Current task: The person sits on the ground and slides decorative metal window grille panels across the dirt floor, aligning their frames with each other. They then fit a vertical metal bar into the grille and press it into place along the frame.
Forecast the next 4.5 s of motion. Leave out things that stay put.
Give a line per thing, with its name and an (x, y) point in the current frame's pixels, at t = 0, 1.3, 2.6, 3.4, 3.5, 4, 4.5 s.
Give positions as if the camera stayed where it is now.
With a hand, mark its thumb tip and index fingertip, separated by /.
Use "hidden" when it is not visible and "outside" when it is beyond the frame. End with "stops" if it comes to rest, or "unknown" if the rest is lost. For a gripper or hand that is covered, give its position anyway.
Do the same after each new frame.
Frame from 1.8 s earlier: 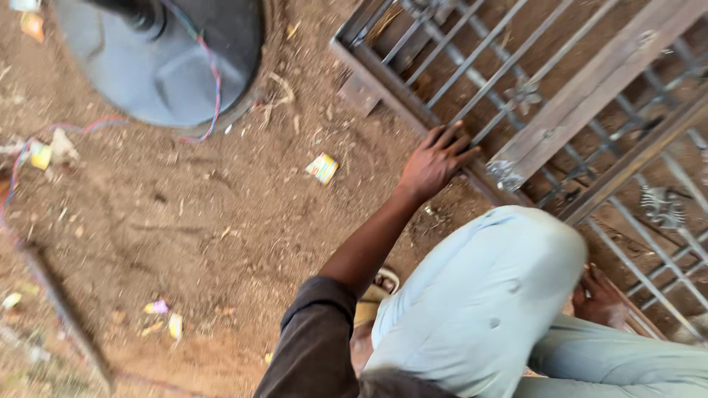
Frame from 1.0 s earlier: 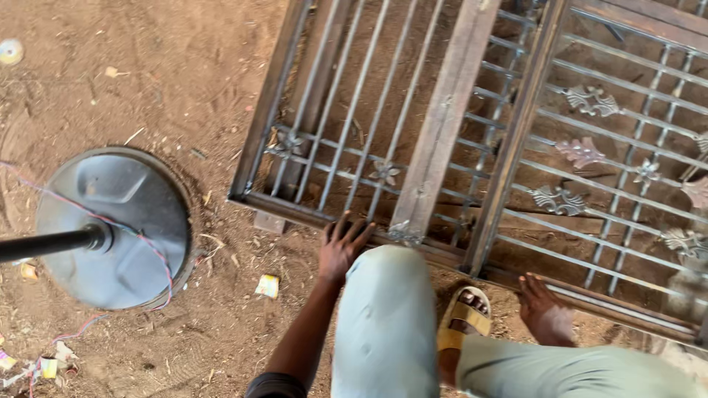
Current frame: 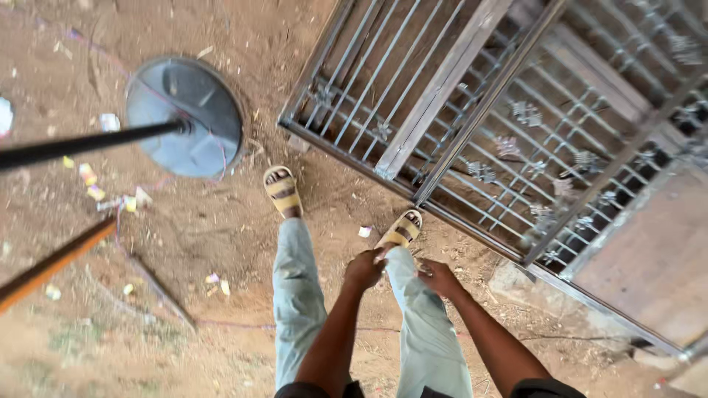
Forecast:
left hand: (386, 260)/(381, 246) (241, 228)/(238, 221) (431, 136)/(387, 106) (430, 173)/(407, 160) (465, 164)/(451, 132) (382, 326)/(370, 325) (384, 331)/(373, 321)
right hand: (407, 270)/(409, 250) (397, 249)/(410, 229) (472, 351)/(474, 339) (480, 377)/(487, 369) (496, 375)/(503, 366) (551, 352)/(556, 339) (587, 319)/(592, 298)

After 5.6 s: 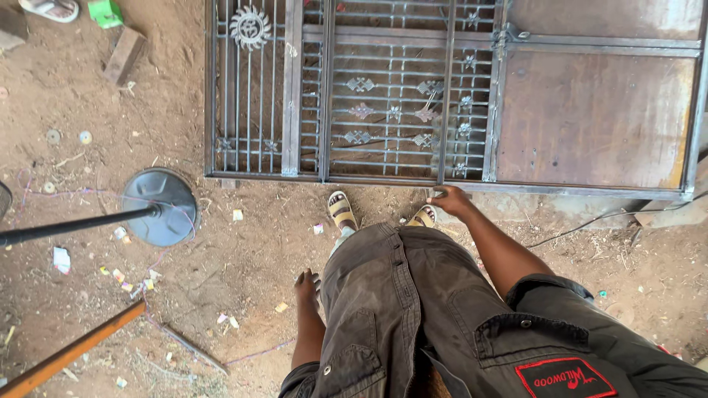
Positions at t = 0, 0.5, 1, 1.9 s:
left hand: (309, 260)/(309, 262) (315, 263)/(315, 267) (318, 282)/(324, 280) (308, 285)/(310, 285)
right hand: (423, 201)/(431, 186) (425, 74)/(404, 88) (377, 13)/(359, 18) (443, 206)/(446, 205)

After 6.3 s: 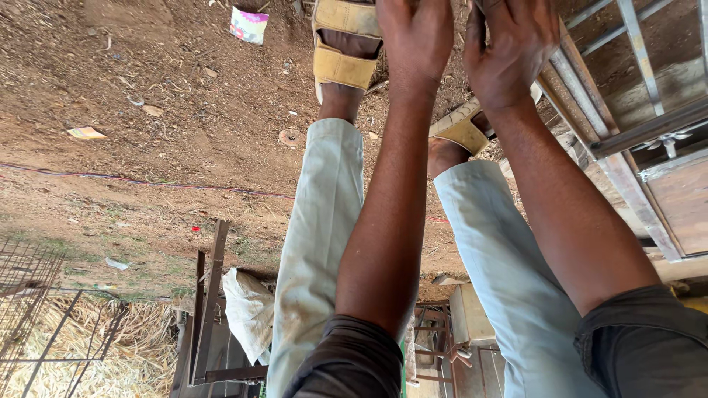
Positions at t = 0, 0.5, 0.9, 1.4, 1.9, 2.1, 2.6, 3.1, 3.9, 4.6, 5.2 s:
left hand: outside outside (357, 57)/(357, 44) (252, 238)/(236, 210) (239, 333)/(225, 303) (263, 368)/(245, 338) (299, 365)/(287, 339) (300, 344)/(294, 320) (45, 362)/(57, 320) outside unknown
right hand: (482, 13)/outside (470, 10)/outside (457, 61)/(469, 9) (486, 245)/(487, 202) outside unknown

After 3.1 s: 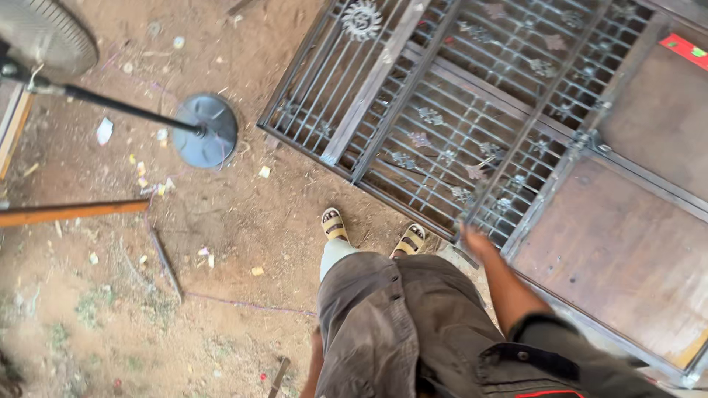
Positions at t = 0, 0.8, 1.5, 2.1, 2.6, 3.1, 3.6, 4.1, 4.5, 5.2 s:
long dark metal frame bar: (420, 69) (420, 69) (420, 69) (420, 69) (400, 121) (405, 116) (411, 108) (415, 98) (418, 93) (418, 93)
left hand: (329, 321)/(328, 313) (273, 260)/(277, 256) (274, 221)/(277, 219) (385, 155)/(372, 140) (404, 139)/(388, 134) (399, 145)/(386, 141) (400, 143)/(385, 136) (402, 142)/(387, 136) (401, 142)/(385, 131) (401, 144)/(387, 137)
right hand: (450, 220)/(457, 229) (401, 211)/(413, 200) (426, 273)/(433, 275) unknown

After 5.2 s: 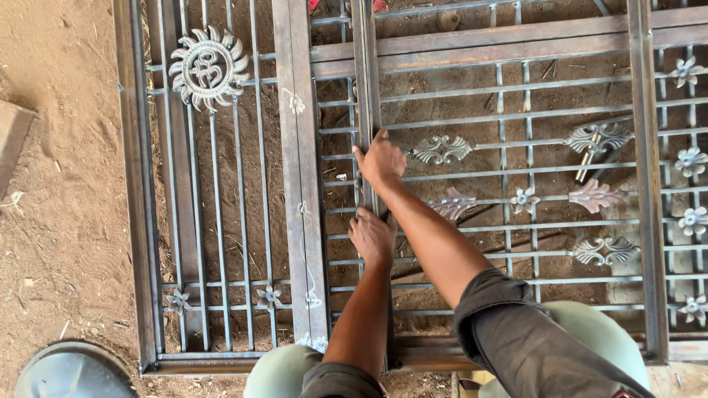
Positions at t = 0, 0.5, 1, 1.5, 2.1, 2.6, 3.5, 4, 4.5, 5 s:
long dark metal frame bar: (370, 127) (371, 142) (369, 143) (368, 144) (365, 135) (364, 131) (370, 131) (370, 127) (368, 119) (367, 122)
left hand: (392, 215)/(364, 217) (381, 215)/(367, 215) (374, 209)/(366, 214) (374, 209)/(366, 213) (371, 220)/(358, 215) (382, 218)/(367, 217) (376, 204)/(373, 205) (380, 211)/(373, 209) stops
right hand: (352, 148)/(382, 140) (353, 189)/(378, 189) (353, 186)/(384, 181) (353, 187)/(378, 195) (351, 185)/(376, 188) (349, 185)/(378, 189) (356, 196)/(385, 186) (359, 190)/(384, 188) stops

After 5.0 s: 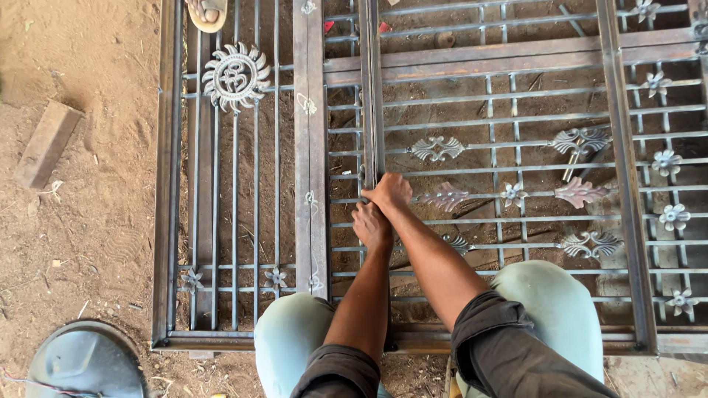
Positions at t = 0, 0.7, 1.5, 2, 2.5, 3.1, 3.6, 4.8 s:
long dark metal frame bar: (373, 130) (373, 149) (373, 155) (375, 156) (372, 155) (374, 160) (368, 163) (374, 163)

